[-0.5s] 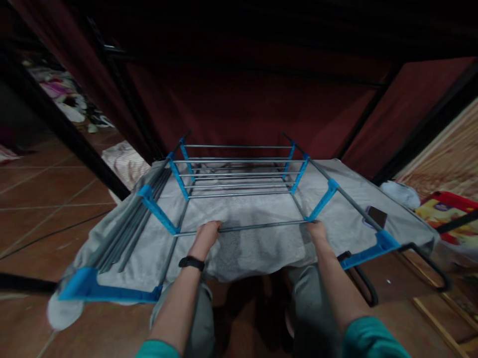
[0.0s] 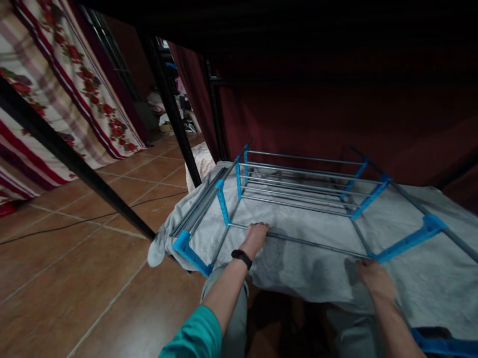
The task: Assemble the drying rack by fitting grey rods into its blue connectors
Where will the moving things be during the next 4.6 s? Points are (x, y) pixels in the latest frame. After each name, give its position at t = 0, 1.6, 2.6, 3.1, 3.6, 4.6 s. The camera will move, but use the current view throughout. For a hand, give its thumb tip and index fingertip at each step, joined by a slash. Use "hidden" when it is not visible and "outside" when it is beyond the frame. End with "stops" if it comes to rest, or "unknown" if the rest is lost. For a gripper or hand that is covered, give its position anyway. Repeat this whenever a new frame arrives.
left hand: (263, 233)/(267, 232) (231, 227)/(230, 221) unknown

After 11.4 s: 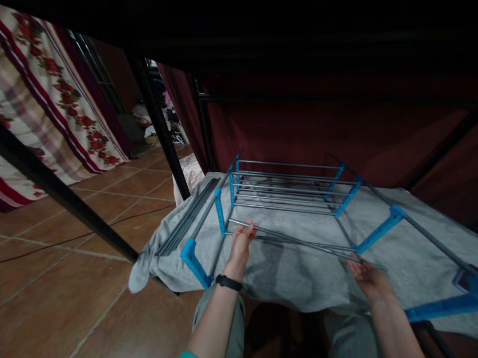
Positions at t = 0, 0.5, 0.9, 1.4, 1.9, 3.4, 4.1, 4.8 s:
grey metal rod: (296, 240) (297, 243) (295, 242) (295, 243) (296, 243) (286, 234) (257, 209) (258, 151)
left hand: (254, 225)/(252, 225) (257, 231)/(254, 230) (258, 231)/(255, 232) (261, 235)/(256, 231) (262, 234)/(258, 231) (274, 230)/(269, 225) (287, 226)/(282, 218) (277, 224)/(274, 210)
right hand: (359, 262)/(360, 257) (360, 261)/(361, 259) (360, 261)/(362, 258) (361, 265)/(363, 258) (361, 265)/(363, 259) (359, 268)/(364, 263) (326, 258)/(326, 255) (316, 257)/(314, 252)

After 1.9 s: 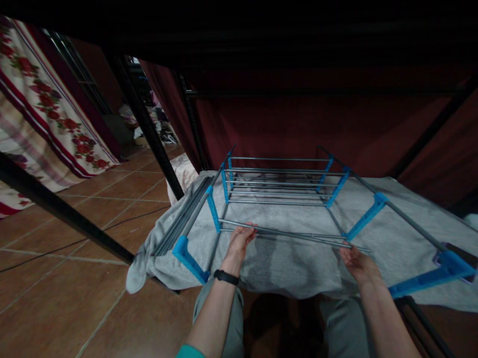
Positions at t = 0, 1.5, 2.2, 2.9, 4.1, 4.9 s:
grey metal rod: (288, 235) (279, 227) (249, 205) (246, 148) (271, 234) (281, 241)
left hand: (255, 229)/(251, 226) (265, 223)/(261, 219) (278, 219)/(273, 211) (268, 218)/(265, 205) (259, 237)/(266, 233) (261, 244)/(266, 240)
right hand: (350, 251)/(351, 246) (348, 254)/(352, 250) (317, 247)/(317, 244) (308, 247)/(306, 243) (331, 237)/(330, 233) (335, 240)/(337, 240)

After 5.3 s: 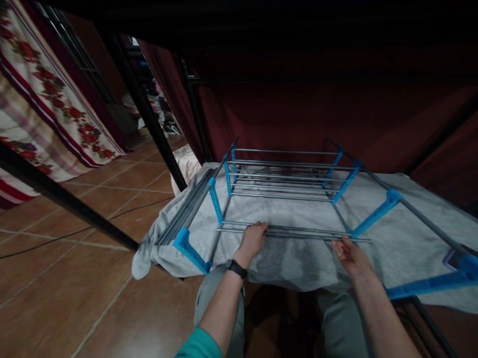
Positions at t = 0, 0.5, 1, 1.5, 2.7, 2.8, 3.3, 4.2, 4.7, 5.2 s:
grey metal rod: (287, 235) (286, 235) (287, 236) (284, 235) (281, 231) (280, 232) (277, 230) (282, 230) (293, 232) (295, 232)
left hand: (261, 235)/(267, 233) (260, 234)/(266, 234) (262, 235)/(266, 234) (260, 235)/(264, 233) (258, 233)/(263, 229) (258, 234)/(263, 229) (270, 230)/(265, 232) (267, 231)/(265, 233) (255, 232)/(259, 231) (244, 228)/(249, 228)
right hand: (342, 240)/(344, 240) (341, 243)/(343, 239) (342, 243)/(344, 240) (340, 240)/(343, 238) (356, 238)/(348, 235) (357, 239)/(349, 235) (348, 234)/(345, 234) (332, 230)/(338, 231) (339, 236)/(343, 237) (341, 235)/(345, 238)

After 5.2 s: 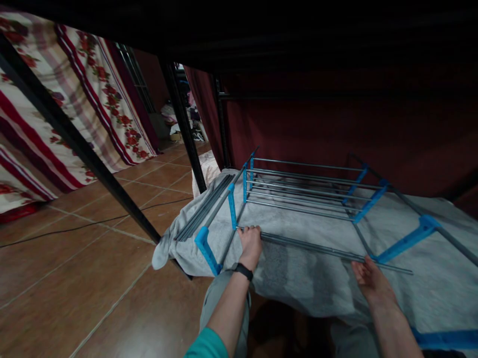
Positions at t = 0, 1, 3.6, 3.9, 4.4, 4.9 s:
grey metal rod: (309, 248) (309, 245) (294, 238) stops
left hand: (257, 235)/(262, 236) (249, 225)/(243, 225) unknown
right hand: (363, 259)/(367, 263) (365, 262)/(375, 265) (370, 252)/(380, 261) (372, 253)/(380, 262) (371, 253)/(377, 257) (377, 252)/(378, 259)

